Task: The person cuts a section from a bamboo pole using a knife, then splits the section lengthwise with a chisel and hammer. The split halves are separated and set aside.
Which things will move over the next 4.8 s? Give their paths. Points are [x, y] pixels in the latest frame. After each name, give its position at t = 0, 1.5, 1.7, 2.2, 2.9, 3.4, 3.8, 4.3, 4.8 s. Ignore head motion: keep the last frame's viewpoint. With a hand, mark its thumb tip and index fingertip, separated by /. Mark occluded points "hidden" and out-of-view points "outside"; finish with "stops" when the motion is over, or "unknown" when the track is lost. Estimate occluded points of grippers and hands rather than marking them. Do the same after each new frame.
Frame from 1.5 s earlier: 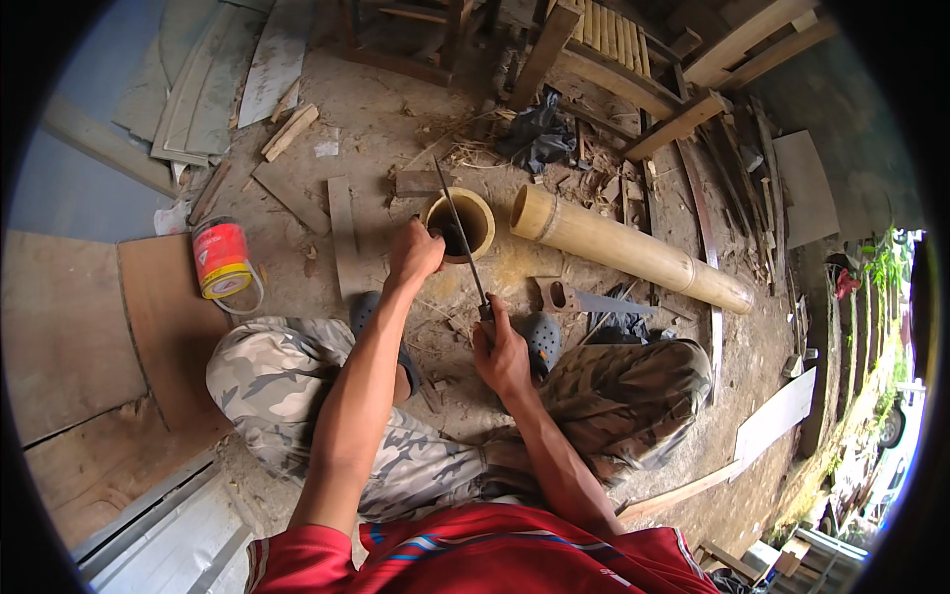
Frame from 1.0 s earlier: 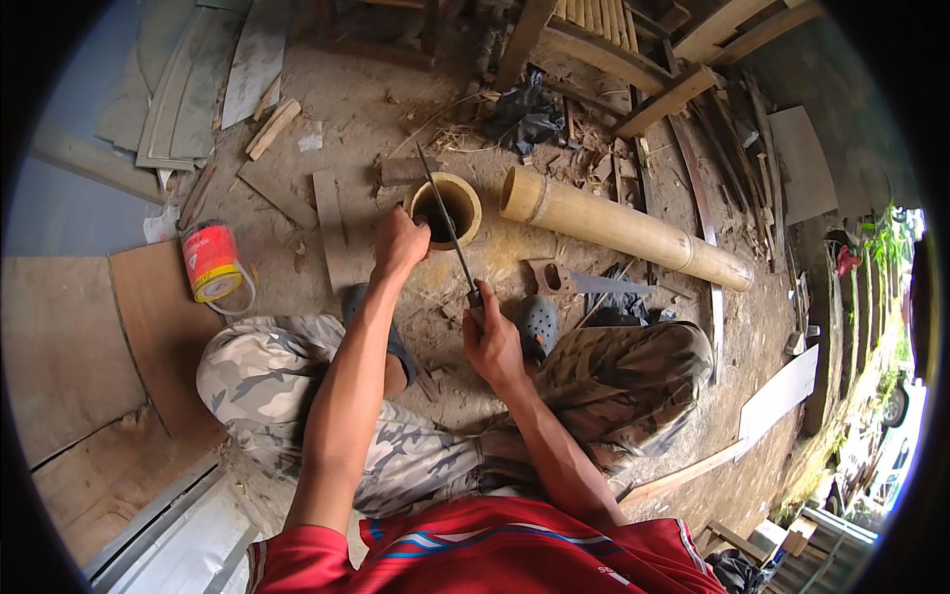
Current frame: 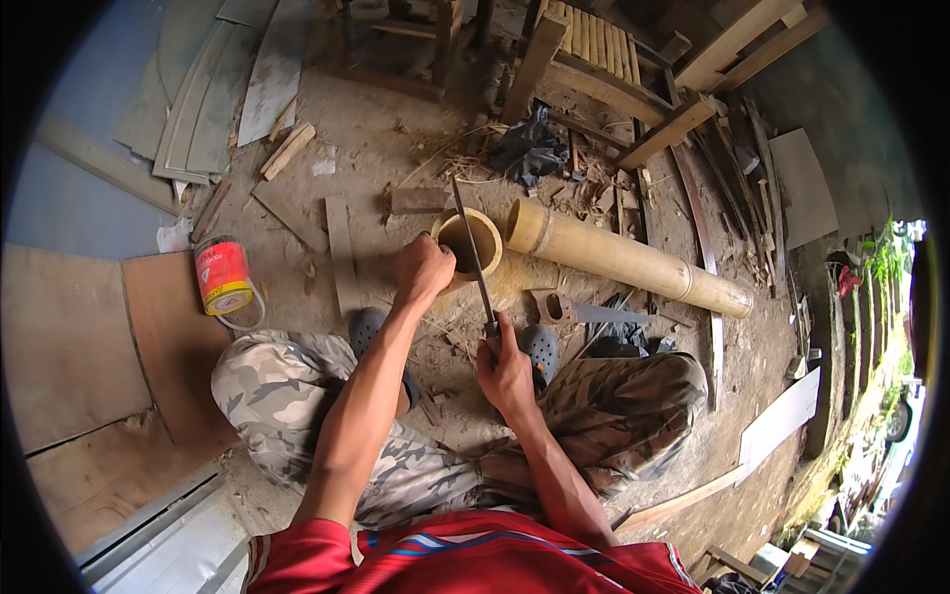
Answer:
short bamboo section: [466, 245] [446, 253] [446, 249] [443, 248] [466, 246] stops
long-bladed knife: [477, 264] [453, 270] [455, 265] [448, 261] [474, 264] stops
left hand: [444, 249]/[434, 259] [424, 258]/[419, 264] [423, 253]/[418, 260] [419, 253]/[414, 256] [445, 248]/[441, 255] stops
right hand: [485, 346]/[499, 314] [465, 345]/[480, 315] [466, 341]/[483, 309] [463, 341]/[476, 309] [486, 343]/[500, 312] stops

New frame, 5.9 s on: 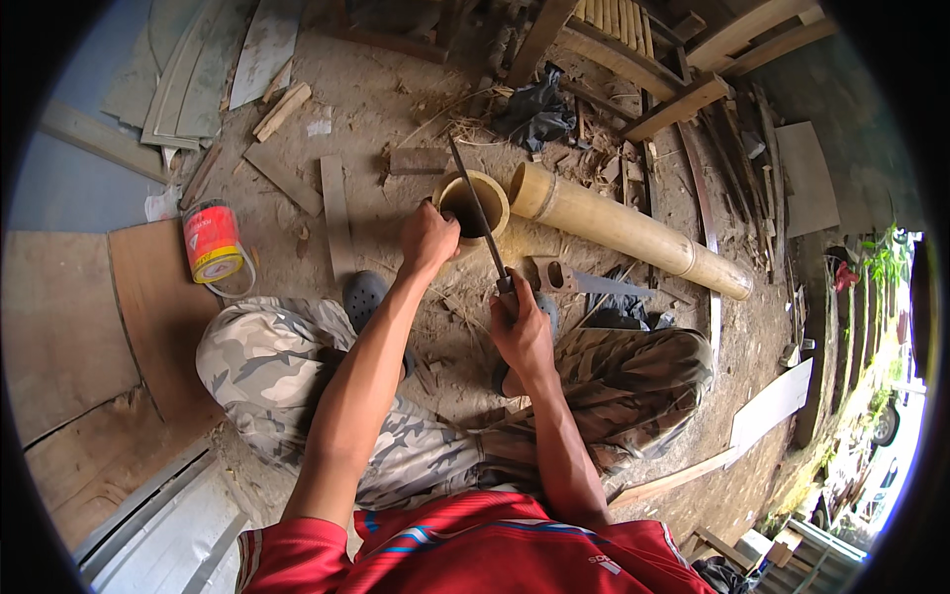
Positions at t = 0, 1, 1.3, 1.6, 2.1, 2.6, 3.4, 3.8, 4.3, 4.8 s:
right hand: [498, 302]/[511, 273] [495, 302]/[508, 273] [494, 308]/[509, 274] [490, 309]/[504, 278] [488, 310]/[503, 277] [489, 307]/[504, 274] [489, 309]/[503, 279] [488, 307]/[503, 277] [491, 323]/[506, 288] [488, 319]/[503, 284]

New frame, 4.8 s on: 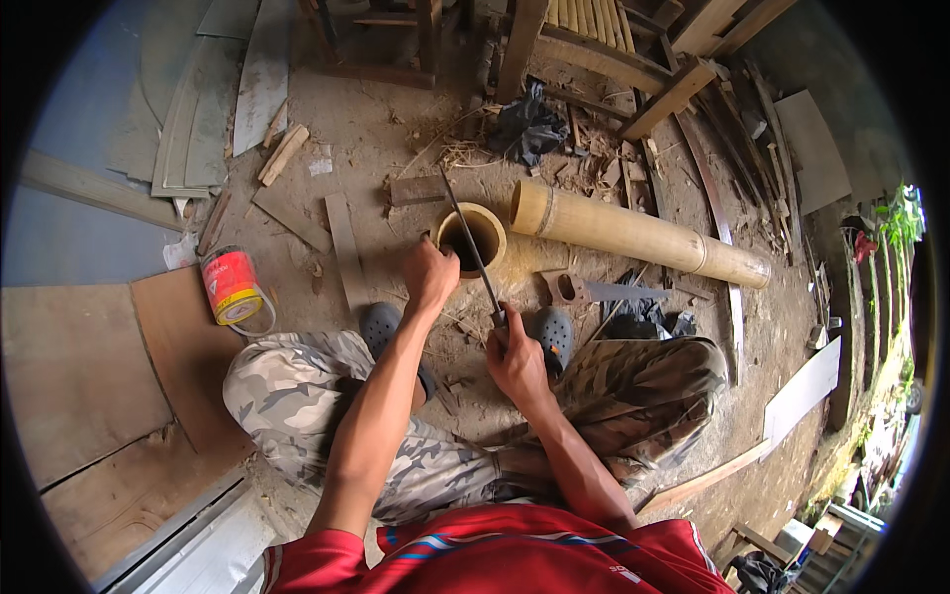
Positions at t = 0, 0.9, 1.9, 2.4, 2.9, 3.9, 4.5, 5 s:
long-bladed knife: [473, 254] [471, 253] [451, 271] [432, 294] [440, 262] [470, 248] [424, 228] [448, 228]
wooden-handled claw hammer: [574, 128] [574, 128] [574, 128] [574, 128] [589, 141] [544, 268] [514, 261] [473, 311]
left hand: [448, 244]/[439, 248] [439, 246]/[438, 269] [462, 312]/[486, 333] [451, 345]/[483, 363] [468, 324]/[488, 343] [484, 291]/[493, 321] [443, 298]/[432, 307] [424, 289]/[396, 285]
right hand: [495, 339]/[506, 304] [483, 333]/[498, 302] [568, 193]/[567, 185] [574, 163]/[566, 140] [565, 173]/[561, 162] [497, 198]/[518, 177] [483, 219]/[509, 186] [474, 232]/[503, 229]

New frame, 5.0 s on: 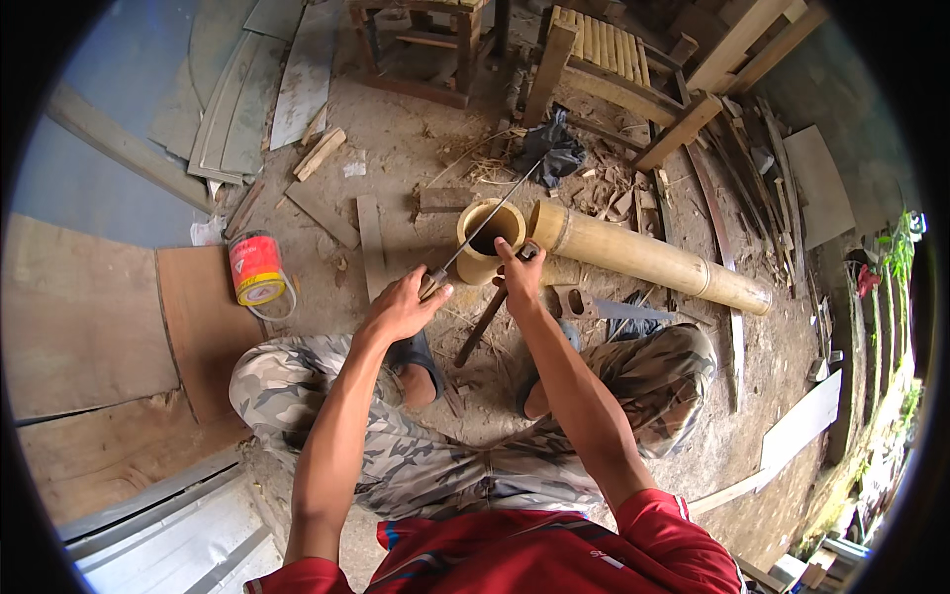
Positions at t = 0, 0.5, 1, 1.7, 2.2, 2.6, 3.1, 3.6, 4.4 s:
wooden-handled claw hammer: [491, 307] [500, 311] [500, 312] [501, 312] [511, 326] [527, 378] [572, 301] [513, 240] [525, 220]
left hand: [449, 285]/[421, 281] [457, 278]/[428, 271] [455, 280]/[423, 266] [451, 277]/[426, 263] [455, 279]/[428, 268] [457, 277]/[429, 263] [449, 278]/[431, 266] stops
right hand: [496, 241]/[522, 242] [501, 240]/[517, 246] [500, 239]/[517, 245] [499, 240]/[517, 245] [519, 252]/[534, 258] [513, 341]/[516, 347] [569, 262]/[569, 264] [521, 244]/[527, 237] [532, 229]/[540, 234]

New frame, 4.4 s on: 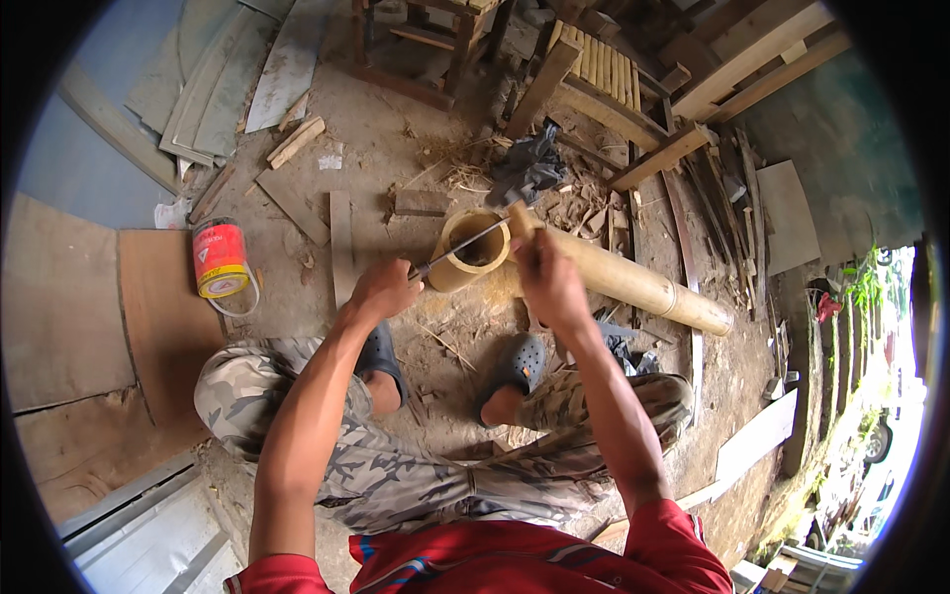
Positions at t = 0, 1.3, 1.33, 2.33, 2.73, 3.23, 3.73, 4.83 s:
wooden-handled claw hammer: [527, 238] [596, 199] [590, 212] [570, 231] [529, 249] [526, 248] [528, 256] [553, 224]
right hand: [523, 244]/[528, 249] [563, 203]/[551, 212] [562, 216]/[550, 220] [546, 244]/[552, 227] [525, 263]/[533, 263] [520, 270]/[532, 261] [521, 275]/[532, 274] [526, 249]/[540, 248]

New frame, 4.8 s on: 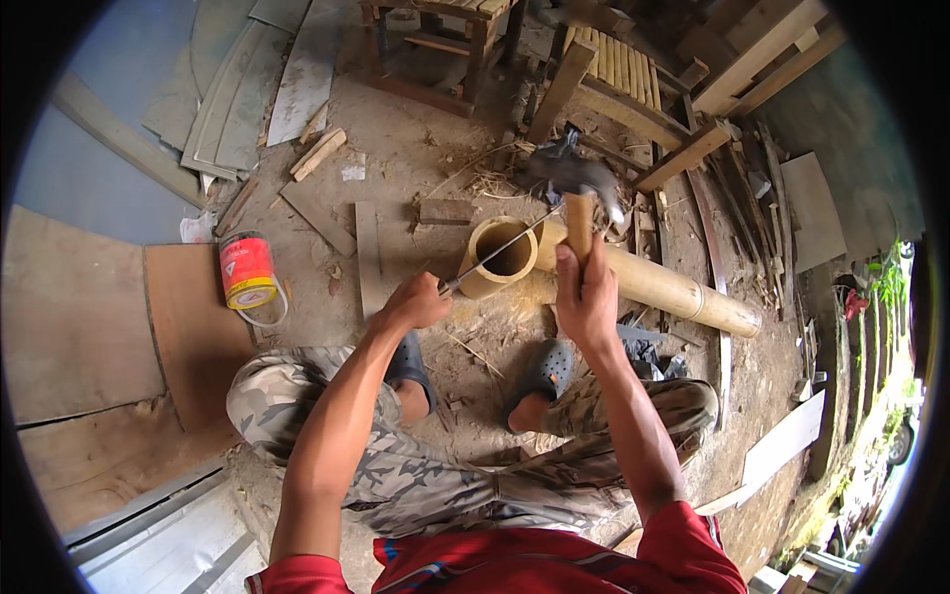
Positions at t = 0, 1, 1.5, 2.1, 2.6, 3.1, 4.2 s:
wooden-handled claw hammer: [579, 235] [552, 264] [564, 234] [545, 269] [547, 265] [536, 257] [516, 281]
right hand: [553, 260]/[566, 259] [552, 280]/[564, 281] [557, 259]/[563, 264] [551, 284]/[558, 285] [543, 284]/[556, 283] [529, 280]/[543, 281] [517, 298]/[533, 298]

